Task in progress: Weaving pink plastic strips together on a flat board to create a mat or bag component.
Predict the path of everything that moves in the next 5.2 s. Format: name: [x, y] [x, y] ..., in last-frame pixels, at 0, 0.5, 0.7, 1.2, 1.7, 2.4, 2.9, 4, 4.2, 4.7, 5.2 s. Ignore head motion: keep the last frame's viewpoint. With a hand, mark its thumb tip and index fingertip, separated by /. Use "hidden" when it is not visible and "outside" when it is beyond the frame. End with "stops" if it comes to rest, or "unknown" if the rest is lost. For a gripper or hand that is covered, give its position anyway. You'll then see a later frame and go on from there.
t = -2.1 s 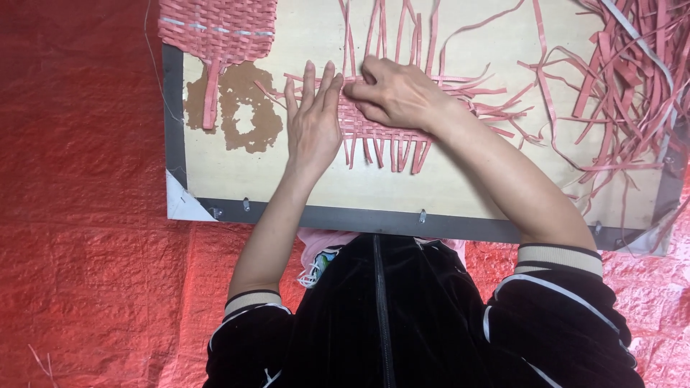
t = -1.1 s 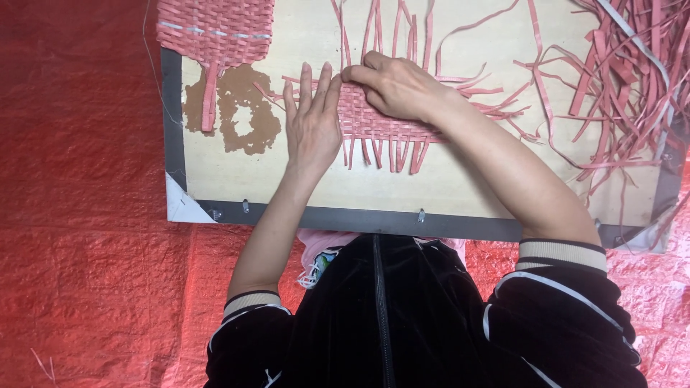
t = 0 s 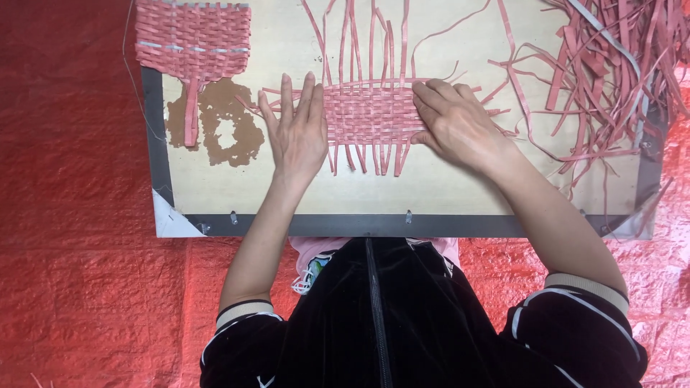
pink plastic strip: hidden hidden hidden hidden hidden hidden hidden [578, 73] [657, 53] outside [614, 74]
left hand: [321, 113]/[317, 85] [317, 114]/[316, 84] [320, 107]/[318, 85] [321, 108]/[339, 79] [324, 111]/[345, 80] [328, 102]/[349, 84] [322, 107]/[349, 79] stops
right hand: [417, 136]/[417, 93] [410, 138]/[409, 94] [417, 131]/[414, 90] [423, 126]/[388, 69] [425, 127]/[377, 70] [411, 141]/[394, 97] [558, 51]/[564, 47] [595, 70]/[588, 65] [661, 56]/[666, 50] outside [645, 34]/[651, 28]

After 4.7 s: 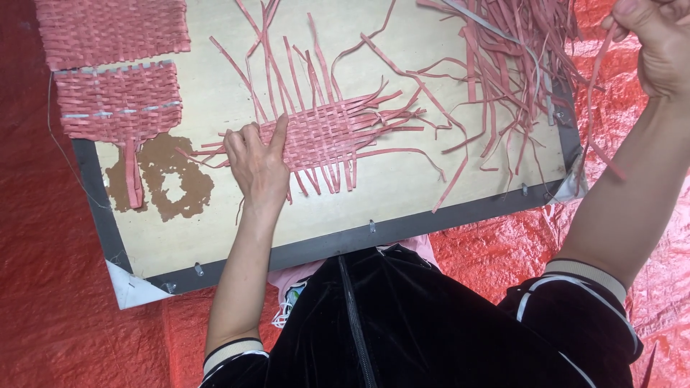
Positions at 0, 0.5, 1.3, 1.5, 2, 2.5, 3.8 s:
pink plastic strip: [596, 70] [510, 65] [472, 108] [491, 106] [539, 70] [510, 34] [393, 14]
right hand: [624, 4]/outside [523, 27]/[525, 22] [480, 112]/[483, 109] [500, 100]/[499, 96] [535, 47]/[532, 29] [516, 48]/[512, 23] outside/[386, 2]

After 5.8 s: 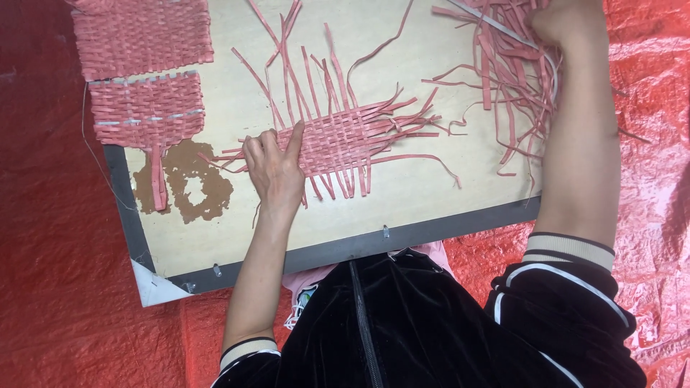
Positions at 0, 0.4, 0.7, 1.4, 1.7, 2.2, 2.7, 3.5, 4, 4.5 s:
pink plastic strip: hidden hidden hidden hidden hidden hidden [489, 97] [336, 86] [324, 108] [329, 110]
left hand: [282, 151]/[302, 120] [281, 148]/[300, 120] [281, 148]/[300, 119] [279, 150]/[300, 120] [278, 150]/[299, 120] [279, 150]/[300, 121] [280, 148]/[300, 119] [281, 146]/[297, 118] [284, 143]/[282, 115] [286, 143]/[286, 121]

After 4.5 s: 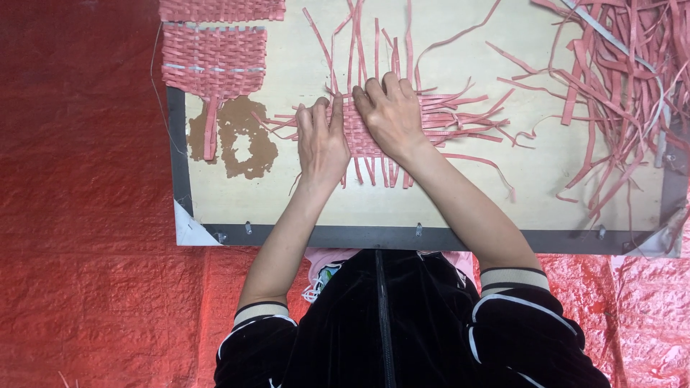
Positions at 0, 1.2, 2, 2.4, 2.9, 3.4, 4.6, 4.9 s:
pink plastic strip: [386, 95] [407, 96] [408, 88] [380, 86] [412, 22] [409, 41] [383, 37] [380, 19]
right hand: [359, 92]/[354, 88] [371, 113]/[360, 87] [365, 98]/[358, 89] [372, 76]/[366, 75] [425, 19]/[411, 18] [418, 43]/[402, 40] [378, 27]/[381, 36] [382, 16]/[382, 22]

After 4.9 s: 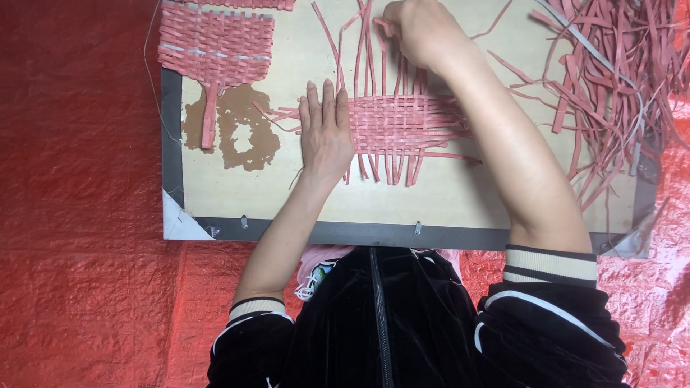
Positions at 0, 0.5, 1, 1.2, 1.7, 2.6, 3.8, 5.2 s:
pink plastic strip: [392, 30] [399, 38] [405, 37] [403, 38] [411, 37] [408, 50] [392, 58] [394, 56]
right hand: [395, 27]/[394, 33] [403, 31]/[397, 29] [426, 46]/[414, 46] [422, 42]/[409, 47] [422, 32]/[414, 31] [423, 52]/[407, 25] [388, 58]/[397, 74] [407, 57]/[405, 58]

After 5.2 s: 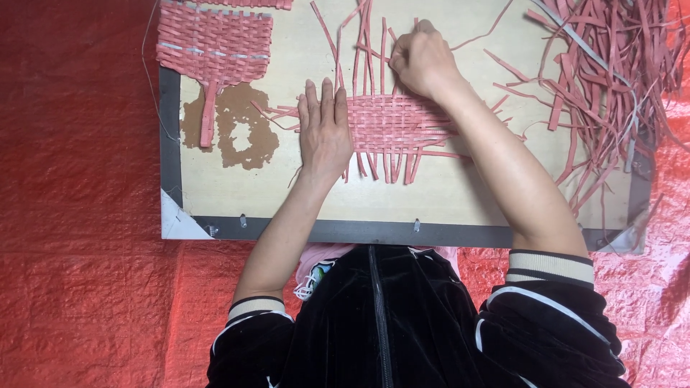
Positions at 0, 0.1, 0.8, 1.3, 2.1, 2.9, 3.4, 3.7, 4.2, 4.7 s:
pink plastic strip: [389, 58] [389, 58] [381, 55] [387, 65] [377, 65] [374, 72] [376, 73] [376, 74] [372, 79] [370, 82]
left hand: [342, 122]/[340, 90] [342, 122]/[340, 90] [343, 122]/[341, 91] [344, 122]/[341, 91] [343, 121]/[341, 90] [343, 121]/[341, 90] [342, 121]/[341, 91] [342, 122]/[341, 91] [345, 123]/[356, 93] [345, 122]/[356, 95]
right hand: [402, 59]/[400, 61] [403, 58]/[400, 58] [387, 48]/[379, 50] [382, 43]/[383, 54] [371, 63]/[373, 70] [373, 77]/[370, 72] [383, 65]/[377, 67] [386, 59]/[379, 64] [375, 71]/[364, 67] [382, 74]/[364, 74]

